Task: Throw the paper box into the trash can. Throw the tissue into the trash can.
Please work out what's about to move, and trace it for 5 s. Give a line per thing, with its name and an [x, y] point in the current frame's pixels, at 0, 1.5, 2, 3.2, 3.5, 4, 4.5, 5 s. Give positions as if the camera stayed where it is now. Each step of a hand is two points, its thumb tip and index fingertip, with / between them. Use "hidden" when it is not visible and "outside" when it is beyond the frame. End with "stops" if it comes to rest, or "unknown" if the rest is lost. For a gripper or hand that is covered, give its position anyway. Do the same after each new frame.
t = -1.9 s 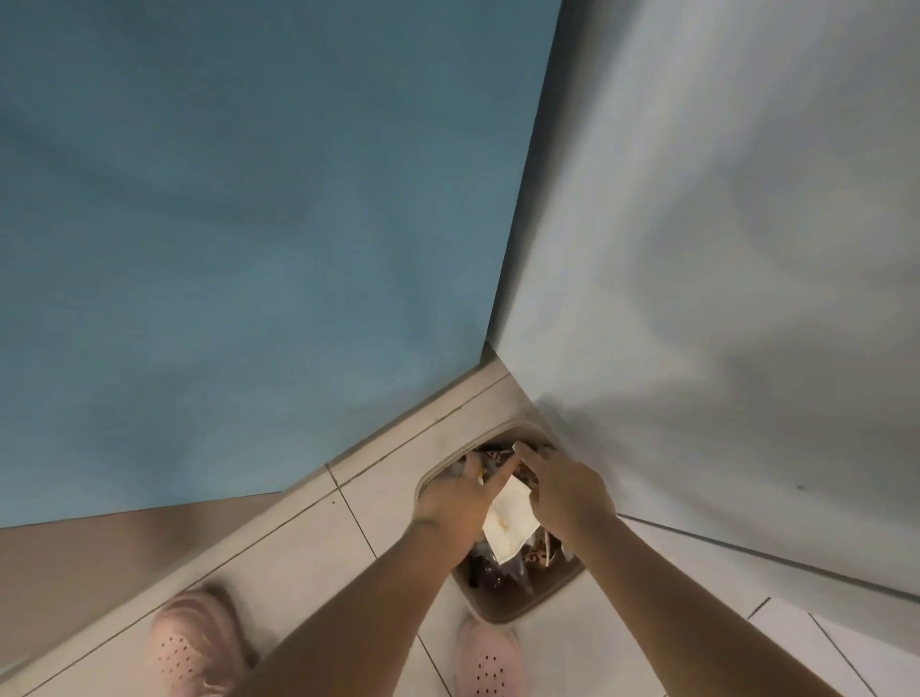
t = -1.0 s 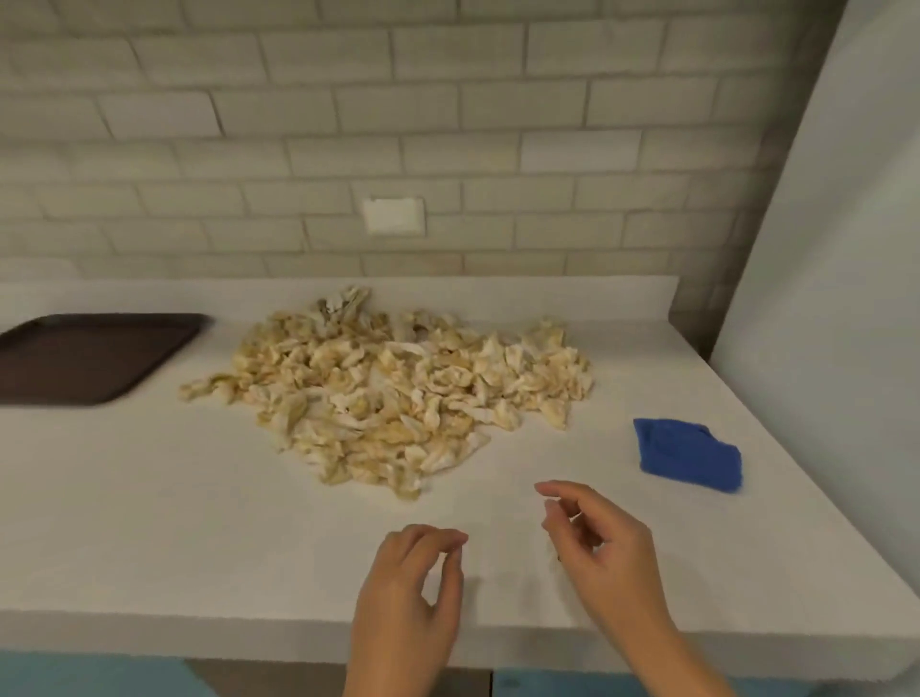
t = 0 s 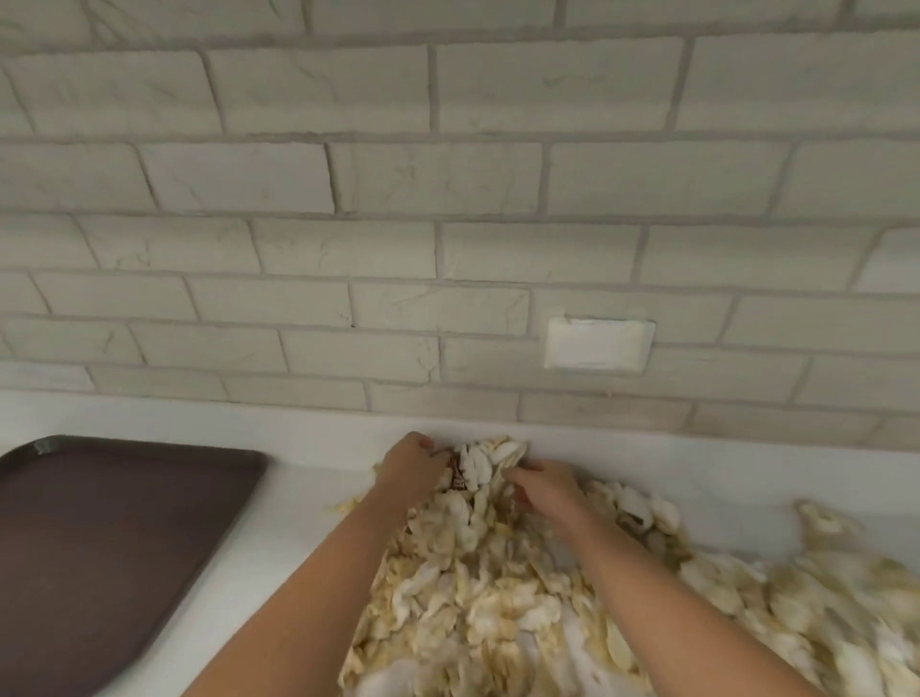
leopard-print paper box: [457, 469] outside hidden hidden hidden hidden hidden hidden
flattened white paper box: [500, 460] outside hidden outside outside outside hidden hidden
left hand: [449, 452]/[438, 451] [627, 680]/[623, 625] unknown
right hand: [499, 471]/[500, 471] outside unknown

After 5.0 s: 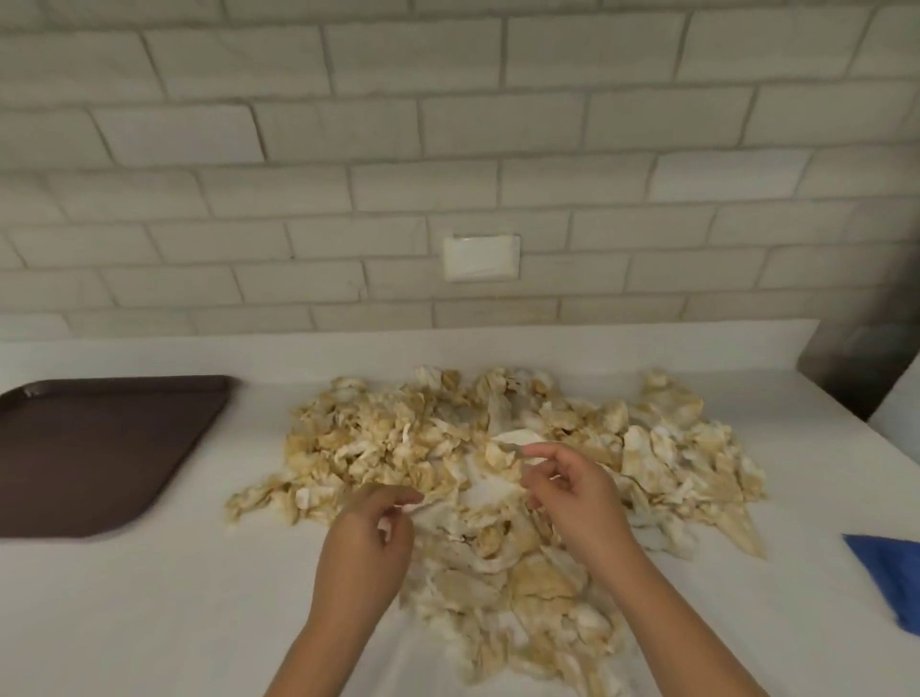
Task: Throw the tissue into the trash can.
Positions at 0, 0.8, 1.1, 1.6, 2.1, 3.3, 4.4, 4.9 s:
white crumpled tissue: hidden [504, 366] [500, 363] [506, 379] [515, 390] [632, 497] [789, 472] outside
stained crumpled tissue: hidden hidden hidden hidden hidden [663, 386] [675, 403] [720, 345]
left hand: [403, 507]/[430, 499] [433, 494]/[428, 463] [430, 502]/[446, 456] [446, 361]/[445, 356] [462, 417]/[440, 376] [512, 514]/[514, 477] [698, 417]/[678, 384] [765, 364]/[708, 329]
right hand: [523, 468]/[518, 455] [510, 370]/[508, 360] [513, 355]/[514, 355] [500, 379]/[502, 365] [517, 377]/[520, 354] [623, 530]/[618, 500] [764, 470]/[760, 450] outside

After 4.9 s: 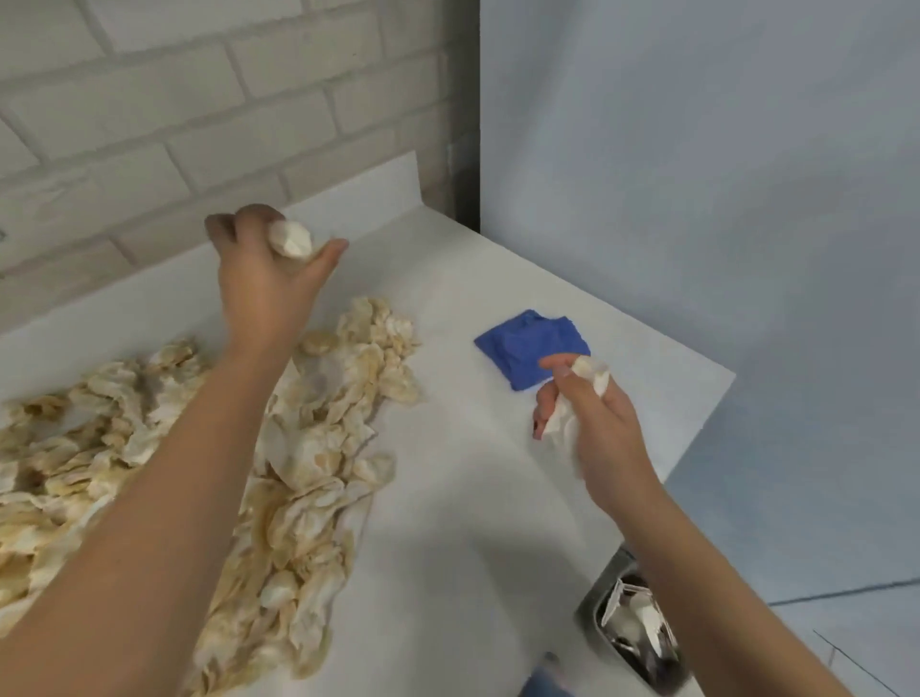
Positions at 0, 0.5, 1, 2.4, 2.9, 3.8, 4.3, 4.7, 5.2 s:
white crumpled tissue: [572, 405] [793, 596] [730, 627] [777, 668] hidden hidden hidden hidden hidden
stained crumpled tissue: [290, 239] [741, 501] [678, 628] [687, 667] stops
long bunch of stained tissues: hidden hidden hidden hidden [346, 549] [284, 475] [372, 388] [415, 469] [410, 486]
wad of stained tissues: hidden hidden hidden hidden hidden [241, 591] [299, 552] [333, 536] [337, 555]
left hand: [343, 240]/[280, 221] [793, 528]/[751, 483] [674, 622]/[656, 609] [660, 642]/[669, 636] outside [315, 607]/[273, 560] [331, 592]/[332, 555] [306, 522]/[304, 507] [390, 570]/[313, 490]
right hand: [554, 368]/[540, 367] [802, 550]/[776, 542] [729, 595]/[730, 596] [694, 585]/[690, 595] [508, 596]/[500, 604] [324, 473]/[288, 442] [410, 383]/[364, 348] [433, 450]/[408, 450] [415, 507]/[414, 482]

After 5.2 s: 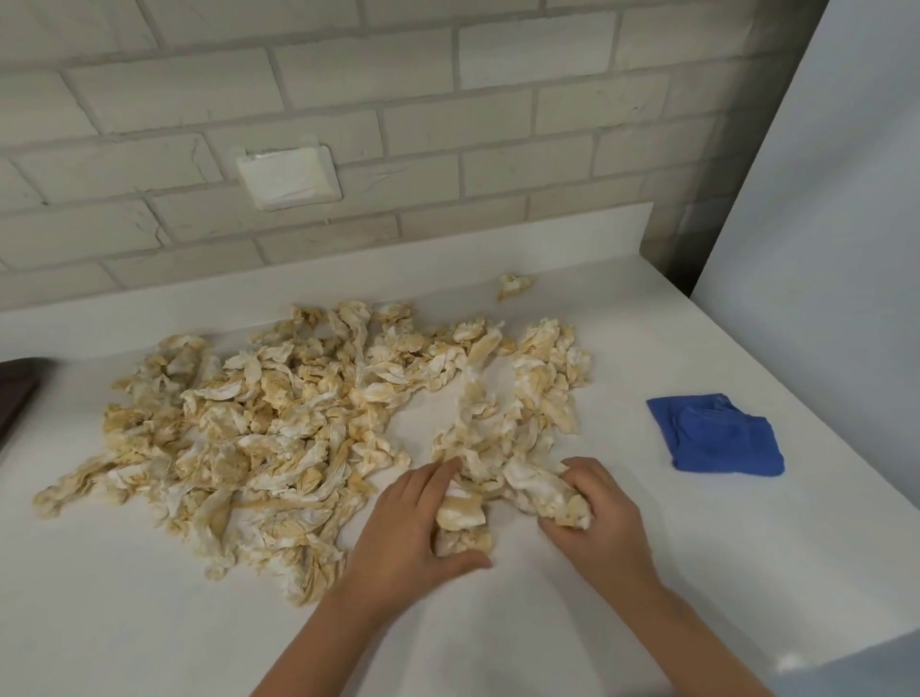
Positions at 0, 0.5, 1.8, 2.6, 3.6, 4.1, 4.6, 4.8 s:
long bunch of stained tissues: [546, 492] [581, 523] [496, 526] [617, 578] outside outside outside outside
wad of stained tissues: [460, 517] [404, 496] [451, 549] [423, 555] outside outside outside outside
left hand: [497, 554]/[460, 456] [426, 516]/[418, 461] [465, 549]/[438, 490] [442, 567]/[444, 522] outside outside outside outside
right hand: [539, 514]/[546, 492] [609, 536]/[584, 484] [493, 533]/[509, 526] [591, 543]/[599, 526] outside outside outside outside

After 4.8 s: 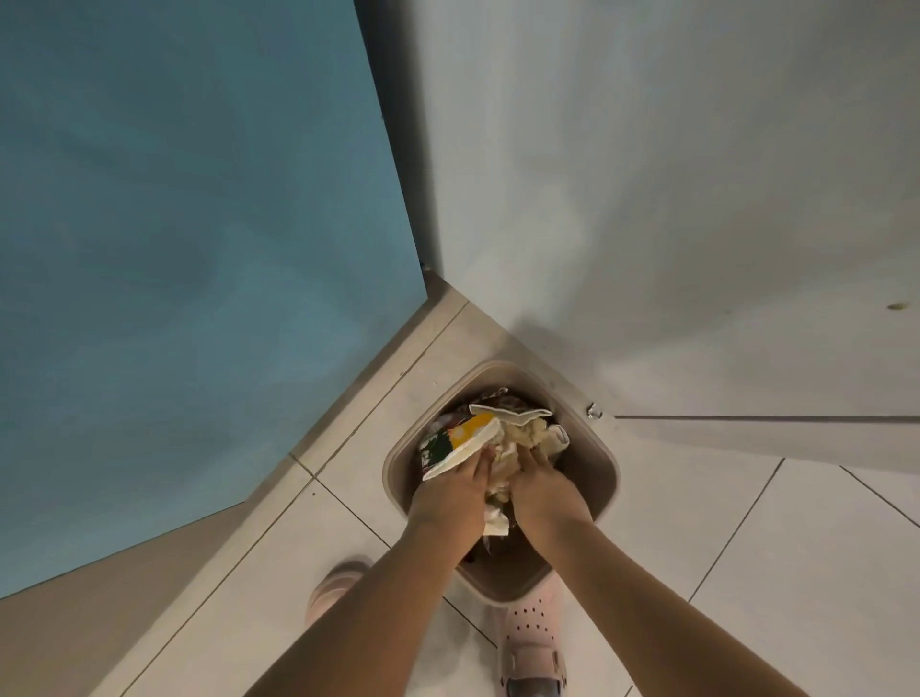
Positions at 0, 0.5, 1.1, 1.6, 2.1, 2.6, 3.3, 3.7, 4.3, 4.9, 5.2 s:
left hand: [478, 494]/[488, 439] [485, 473]/[492, 438] [422, 513]/[480, 458] unknown
right hand: [518, 480]/[513, 452] [523, 471]/[516, 470] [460, 464]/[416, 403] unknown

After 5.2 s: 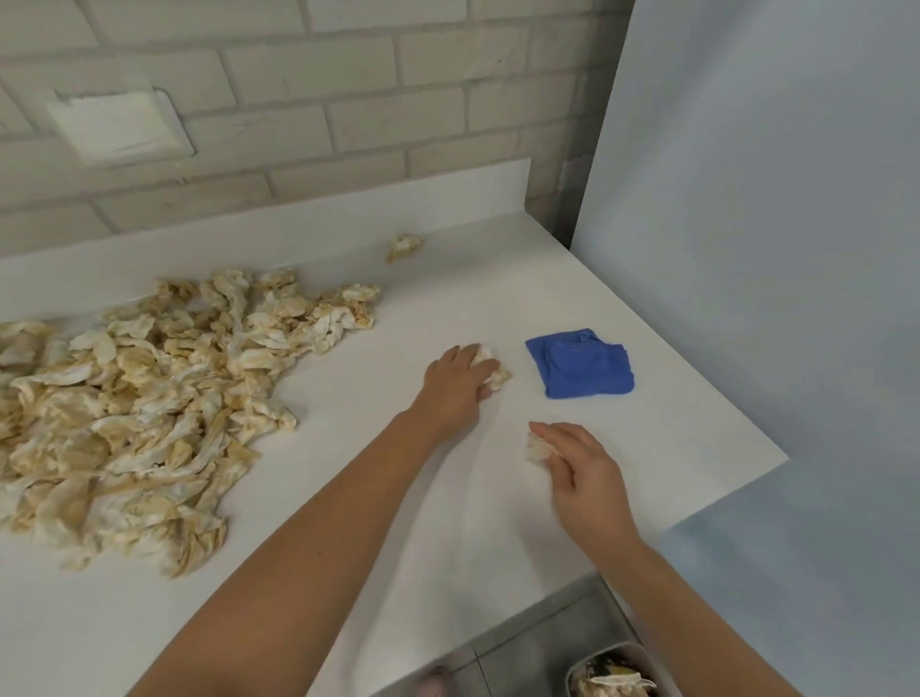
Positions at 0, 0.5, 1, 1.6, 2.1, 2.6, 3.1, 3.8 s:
small clump of stained tissue: [490, 371] [538, 484] [782, 584] [654, 689] outside [653, 693] hidden hidden
small stained tissue piece: [538, 447] [700, 549] [768, 637] outside outside outside hidden hidden
left hand: [485, 380]/[492, 359] [532, 511]/[546, 483] [780, 607]/[821, 594] [658, 696]/[661, 672] outside [630, 655]/[643, 653] [515, 536]/[531, 525] [331, 331]/[318, 318]
right hand: [558, 453]/[529, 424] [688, 533]/[680, 506] [772, 623]/[754, 596] outside/[652, 681] outside [654, 647]/[649, 640] [574, 477]/[569, 469] [395, 308]/[397, 285]

